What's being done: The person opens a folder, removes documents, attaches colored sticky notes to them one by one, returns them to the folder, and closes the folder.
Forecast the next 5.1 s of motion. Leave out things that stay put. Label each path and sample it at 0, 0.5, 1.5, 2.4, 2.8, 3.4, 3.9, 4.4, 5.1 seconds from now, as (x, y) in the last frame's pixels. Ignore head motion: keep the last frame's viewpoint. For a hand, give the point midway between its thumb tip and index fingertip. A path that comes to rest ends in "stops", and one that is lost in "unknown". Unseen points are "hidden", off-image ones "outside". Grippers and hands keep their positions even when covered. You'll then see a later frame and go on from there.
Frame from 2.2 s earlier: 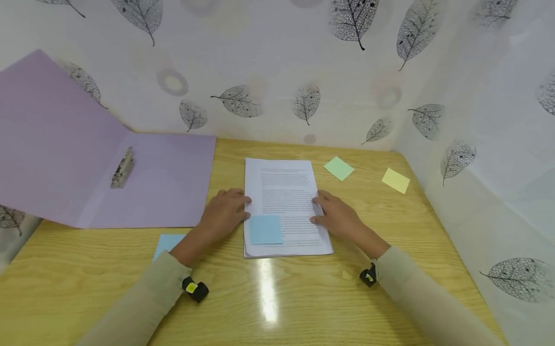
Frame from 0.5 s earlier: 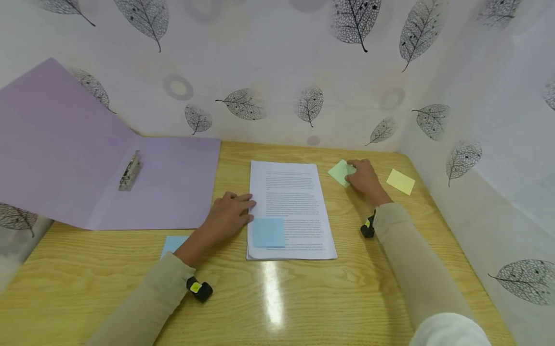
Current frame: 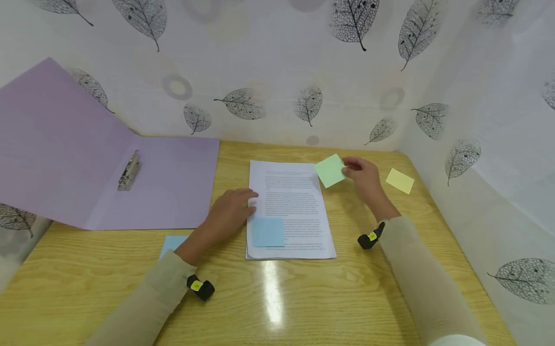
green sticky note pad: (330, 170) (285, 175) (283, 184) (287, 196) (288, 197) (283, 193) (269, 188) (194, 219) (126, 252)
single green sticky note: hidden hidden hidden hidden (290, 192) (300, 176) (310, 165) stops
left hand: (258, 201) (275, 168) (270, 171) (281, 183) (280, 183) (273, 179) (258, 177) (180, 205) (114, 233)
right hand: (341, 165) (298, 176) (291, 185) (284, 181) (291, 176) (304, 170) (319, 162) (322, 160) (317, 163)

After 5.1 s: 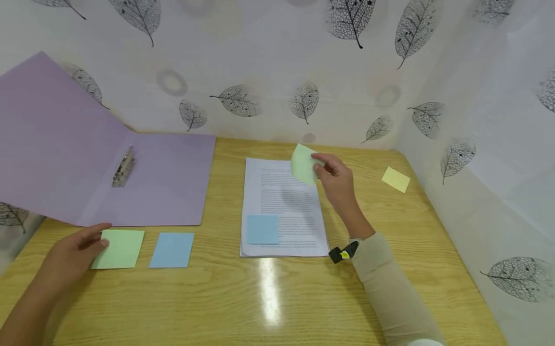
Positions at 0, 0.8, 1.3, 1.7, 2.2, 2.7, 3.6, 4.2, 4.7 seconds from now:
single green sticky note: (304, 164) (300, 165) (299, 167) (290, 168) (289, 179) (296, 195) (294, 200) stops
left hand: (107, 230) (223, 177) (286, 162) (284, 161) (284, 166) (285, 182) (283, 189) stops
right hand: (312, 161) (309, 161) (304, 161) (291, 172) (300, 167) (306, 183) (303, 189) (303, 191) (296, 188)

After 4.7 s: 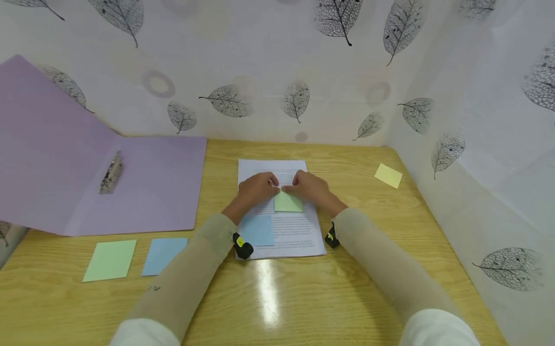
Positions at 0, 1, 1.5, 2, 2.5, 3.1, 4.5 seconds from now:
white printed page: (278, 213) (278, 213) (278, 213) (278, 213) (278, 211) (276, 207) (232, 172)
left hand: (277, 188) (270, 189) (267, 224) (273, 233) (277, 248) (279, 226) (202, 184)
right hand: (290, 188) (303, 187) (303, 190) (303, 190) (303, 191) (305, 190) (307, 201)

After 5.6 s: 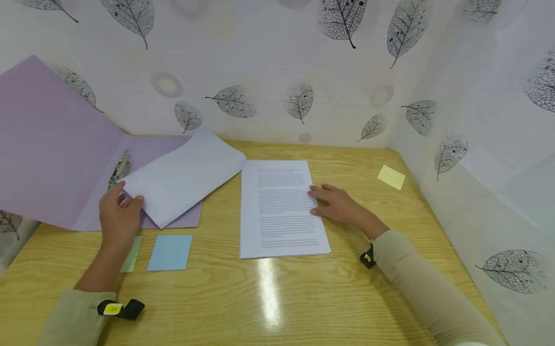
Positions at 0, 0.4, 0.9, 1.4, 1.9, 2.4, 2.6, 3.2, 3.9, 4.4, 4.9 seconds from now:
yellow sticky note pad: (391, 177) (391, 177) (391, 177) (391, 177) (386, 175) (372, 185) (351, 181) (278, 192) (270, 182) (267, 178) (267, 178)
left hand: (132, 188) (222, 203) (250, 227) (250, 228) (250, 228) (251, 228) (256, 219) (274, 176) (264, 170) (259, 171) (261, 174)

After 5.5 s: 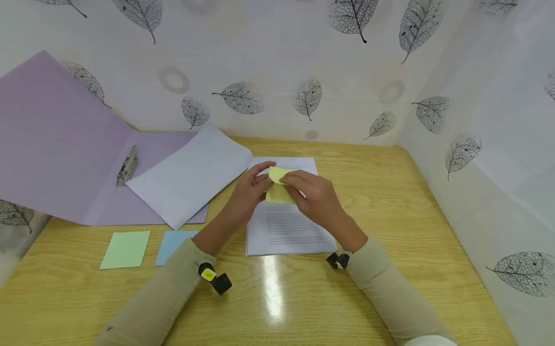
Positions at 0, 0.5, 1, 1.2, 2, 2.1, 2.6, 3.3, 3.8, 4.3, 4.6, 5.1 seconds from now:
yellow sticky note pad: (279, 191) (281, 194) (276, 190) (275, 188) (271, 178) (269, 176) (225, 183) (84, 242) (71, 250) stops
single yellow sticky note: (279, 177) (283, 186) (291, 180) (293, 176) (304, 162) (310, 160) (319, 154) (316, 157) (316, 158) (313, 158) (308, 161) (300, 165)
left hand: (274, 171) (276, 175) (270, 170) (268, 168) (261, 161) (256, 159) (210, 166) (63, 222) (46, 232) (70, 214) (164, 182) (277, 167)
right hand: (282, 184) (284, 184) (295, 176) (299, 173) (318, 160) (323, 157) (333, 153) (329, 156) (328, 157) (325, 158) (320, 159) (311, 162)

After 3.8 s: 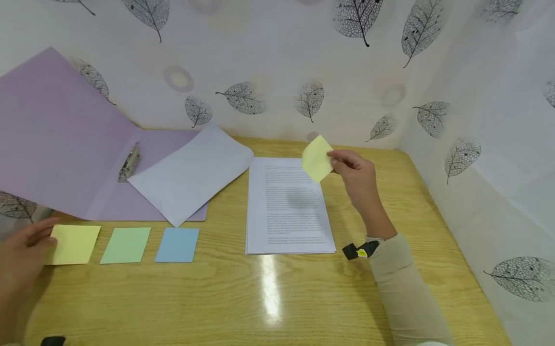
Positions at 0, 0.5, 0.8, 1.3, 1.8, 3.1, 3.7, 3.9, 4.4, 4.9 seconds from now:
single yellow sticky note: (317, 159) (315, 159) (310, 161) (302, 165) (298, 171) (291, 199) (290, 208) stops
left hand: (49, 226) (74, 209) (168, 179) (279, 167) (290, 160) (281, 183) (278, 197) stops
right hand: (330, 158) (326, 159) (322, 160) (312, 162) (298, 170) (302, 186) (299, 197) stops

